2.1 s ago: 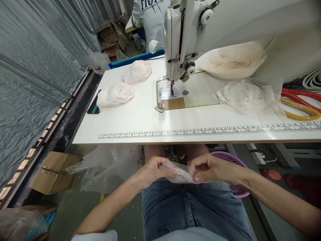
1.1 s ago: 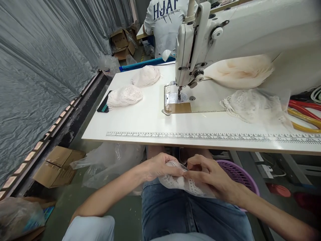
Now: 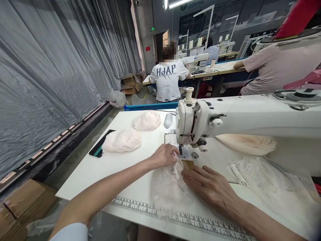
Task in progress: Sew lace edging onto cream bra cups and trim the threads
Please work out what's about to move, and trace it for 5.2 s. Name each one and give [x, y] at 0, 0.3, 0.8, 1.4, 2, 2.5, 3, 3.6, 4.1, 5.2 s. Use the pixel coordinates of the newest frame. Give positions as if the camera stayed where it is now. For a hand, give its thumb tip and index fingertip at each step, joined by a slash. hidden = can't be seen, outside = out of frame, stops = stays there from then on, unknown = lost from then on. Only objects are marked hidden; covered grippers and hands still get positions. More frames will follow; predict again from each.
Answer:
cream lace and mesh bra cup: [170, 186] [169, 177] [171, 181] [174, 164] [176, 161] [172, 148] [170, 146] [168, 169] outside outside
left hand: [176, 160]/[180, 156] [170, 150]/[177, 147] [176, 162]/[171, 166] [175, 149]/[176, 155] [174, 149]/[178, 155] [185, 168]/[181, 168] [182, 167]/[179, 164] [201, 214]/[186, 190] [202, 234]/[186, 216] outside
right hand: [193, 177]/[185, 181] [192, 173]/[182, 175] [191, 174]/[181, 175] [191, 163]/[182, 160] [190, 163]/[184, 159] [191, 167]/[185, 165] [192, 165]/[185, 164] [182, 172]/[186, 163] [193, 222]/[197, 219] outside

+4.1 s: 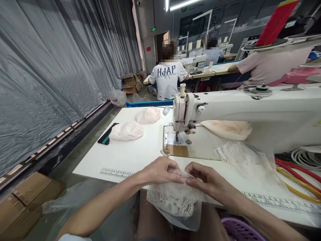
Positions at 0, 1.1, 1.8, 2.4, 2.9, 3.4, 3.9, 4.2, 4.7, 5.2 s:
cream lace and mesh bra cup: [176, 199] outside outside outside outside outside [176, 231] [169, 194] [170, 161] [171, 159]
left hand: [190, 183]/[179, 178] outside outside [181, 235]/[178, 239] [181, 234]/[175, 234] [184, 234]/[179, 236] [179, 220]/[173, 217] [172, 172]/[169, 177] [177, 145]/[177, 148] [177, 142]/[178, 143]
right hand: [184, 177]/[187, 178] outside outside outside outside outside [176, 220]/[187, 225] [172, 180]/[183, 188] [191, 148]/[181, 149] [189, 151]/[179, 149]

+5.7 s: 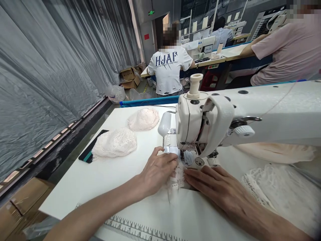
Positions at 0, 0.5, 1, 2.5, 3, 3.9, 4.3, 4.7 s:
cream lace and mesh bra cup: [175, 177] [173, 166] [172, 153] [152, 159] [128, 210] outside outside outside
left hand: [174, 167]/[178, 168] [172, 156]/[178, 157] [174, 170]/[176, 177] [145, 177]/[143, 173] outside outside outside outside
right hand: [200, 185]/[184, 178] [196, 182]/[185, 171] [197, 186]/[187, 176] [182, 206]/[173, 195] outside outside outside outside

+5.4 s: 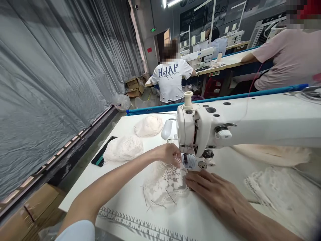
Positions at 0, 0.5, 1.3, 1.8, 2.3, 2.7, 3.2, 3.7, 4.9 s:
cream lace and mesh bra cup: [166, 185] [169, 183] [164, 180] [164, 162] [162, 157] [163, 155] [164, 153] [163, 147] [279, 211]
left hand: [179, 165]/[177, 160] [187, 178]/[187, 175] [184, 175]/[188, 169] [182, 166]/[181, 166] [179, 162]/[182, 165] [180, 166]/[185, 169] [180, 165]/[184, 168] [179, 160]/[183, 161] outside
right hand: [200, 184]/[184, 183] [207, 184]/[190, 181] [205, 190]/[195, 190] [203, 182]/[188, 179] [203, 180]/[187, 175] [201, 182]/[189, 180] [196, 182]/[188, 177] [194, 183]/[186, 175] unknown

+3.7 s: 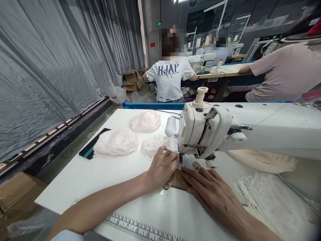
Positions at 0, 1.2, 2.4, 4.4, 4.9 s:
cream lace and mesh bra cup: [160, 145] [264, 214] [264, 203] stops
cream lace and mesh bra cup: [273, 204] hidden outside [187, 187] [182, 173]
left hand: [176, 160]/[179, 160] outside outside [174, 170]/[179, 173] [175, 157]/[177, 158]

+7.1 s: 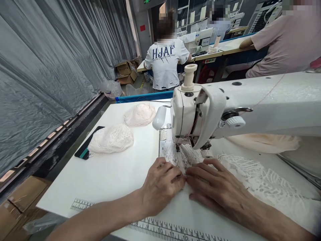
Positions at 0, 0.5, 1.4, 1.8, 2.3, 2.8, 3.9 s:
cream lace and mesh bra cup: [182, 159] [175, 142] [175, 146] [174, 142] [154, 183] [152, 200] [154, 195]
left hand: [182, 177]/[185, 177] [177, 158]/[181, 154] [170, 160]/[177, 161] [168, 148]/[173, 149] [146, 212]/[155, 212] [177, 182]/[191, 179] [174, 171]/[174, 161]
right hand: [192, 188]/[187, 182] [186, 175]/[182, 155] [190, 177]/[185, 165] [191, 168]/[187, 157] [193, 195]/[180, 192] [198, 210]/[181, 207] [195, 195]/[188, 197]

